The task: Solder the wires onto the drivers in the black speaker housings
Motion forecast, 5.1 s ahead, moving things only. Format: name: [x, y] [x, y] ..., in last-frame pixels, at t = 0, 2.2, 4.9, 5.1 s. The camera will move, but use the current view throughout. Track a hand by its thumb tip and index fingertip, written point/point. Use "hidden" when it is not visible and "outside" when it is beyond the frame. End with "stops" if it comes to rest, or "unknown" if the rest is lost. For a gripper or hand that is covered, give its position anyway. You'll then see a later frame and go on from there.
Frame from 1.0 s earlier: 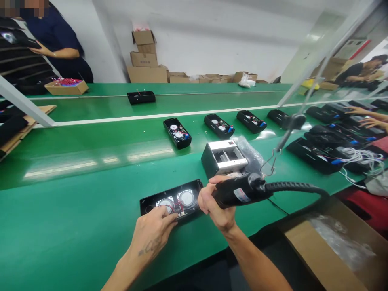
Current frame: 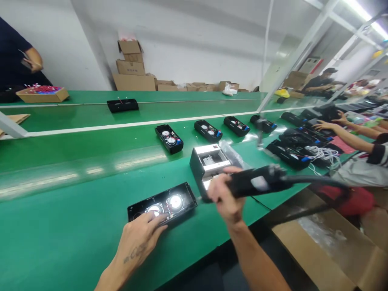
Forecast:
black corded electric screwdriver: [249, 183] [228, 196] [223, 177] [223, 177]
black speaker housing: [162, 208] [159, 209] [93, 150] [93, 150]
left hand: [162, 222]/[164, 217] [169, 206]/[163, 203] [127, 221]/[132, 207] [79, 245]/[90, 235]
right hand: [214, 181]/[222, 173] [191, 192]/[199, 179] [153, 241]/[144, 235] [107, 251]/[94, 242]

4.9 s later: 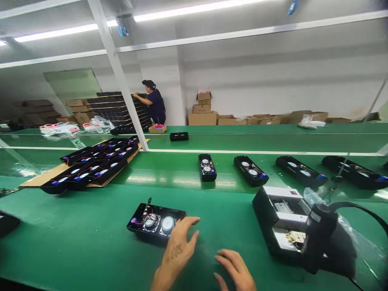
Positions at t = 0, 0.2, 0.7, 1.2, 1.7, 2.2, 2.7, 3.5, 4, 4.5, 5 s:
black speaker housing: [156, 223] [156, 222] [206, 234] [211, 235] [210, 234] [210, 233] [204, 225] [202, 222] [205, 222] [206, 220] [212, 232]
left hand: [195, 232]/[199, 221] [168, 231]/[172, 228] [185, 248]/[183, 243] [191, 241]/[190, 244] [198, 252]/[199, 237] [193, 251]/[201, 242] [200, 233]/[195, 222] [200, 234]/[195, 226] [200, 233]/[194, 227] [201, 235]/[193, 228] [200, 252]/[208, 248]
right hand: [210, 267]/[204, 254] [176, 250]/[171, 236] [233, 245]/[227, 241] [197, 217]/[195, 216] [214, 247]/[208, 250] [214, 259]/[202, 249] [206, 233]/[204, 226] [205, 232]/[205, 227] [204, 231]/[203, 227] [202, 234]/[205, 227] [212, 254]/[208, 252]

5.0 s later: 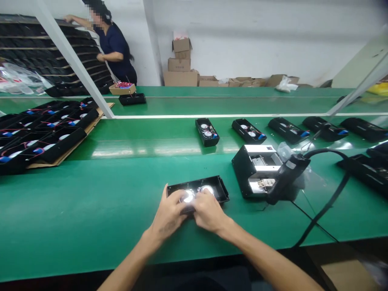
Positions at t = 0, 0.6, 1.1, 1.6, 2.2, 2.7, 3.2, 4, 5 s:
black corded electric screwdriver: [287, 179] [287, 176] [378, 194] [325, 200] [280, 188] [343, 157] [333, 173] [285, 186] [275, 191]
left hand: [185, 209]/[192, 204] [186, 211]/[190, 214] [188, 207]/[192, 208] [196, 202]/[198, 205] stops
right hand: [196, 208]/[192, 207] [272, 178]/[285, 176] [308, 176]/[326, 174] [270, 188]/[285, 176] [242, 184]/[254, 168] [316, 147]/[325, 145] [287, 168]/[297, 166] [246, 181]/[253, 174] [237, 186]/[245, 184]

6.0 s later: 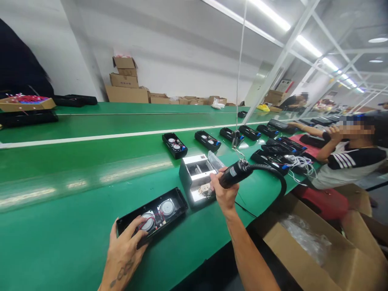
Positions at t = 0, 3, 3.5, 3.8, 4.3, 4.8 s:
black speaker housing: [152, 216] [132, 156] stops
black speaker housing: hidden outside [57, 265] [131, 227] [157, 228] [158, 228]
left hand: [143, 235]/[146, 236] outside unknown

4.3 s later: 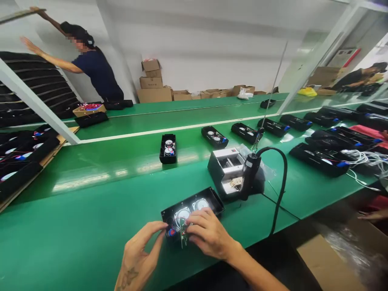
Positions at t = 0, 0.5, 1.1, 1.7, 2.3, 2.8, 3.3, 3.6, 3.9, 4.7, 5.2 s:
black corded electric screwdriver: [249, 175] [249, 175] [249, 175] [249, 175] [249, 175] [249, 175] [249, 171] [257, 184] [294, 179] [260, 197] [252, 206]
black speaker housing: [192, 213] [192, 213] [193, 213] [190, 202] [191, 202] [186, 211] [189, 214] [191, 215] [189, 215] [192, 212] [192, 212]
left hand: [163, 232]/[167, 229] [182, 238]/[184, 223] [183, 235]/[191, 222] [183, 214]/[181, 201] [184, 215]/[181, 204] [181, 228]/[182, 225] unknown
right hand: [190, 237]/[186, 234] [201, 222]/[192, 226] [202, 234]/[196, 236] [189, 213]/[187, 208] [188, 215]/[187, 209] [190, 233]/[185, 221] [240, 173]/[248, 169] [242, 181]/[246, 177] [263, 172]/[271, 169] [233, 197]/[237, 193] unknown

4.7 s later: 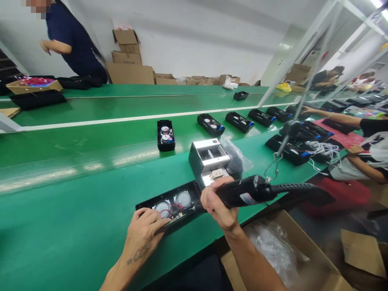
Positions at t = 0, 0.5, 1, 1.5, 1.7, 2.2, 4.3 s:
black corded electric screwdriver: [238, 193] [229, 203] [221, 211] [251, 161] [251, 173] [204, 199] [183, 220]

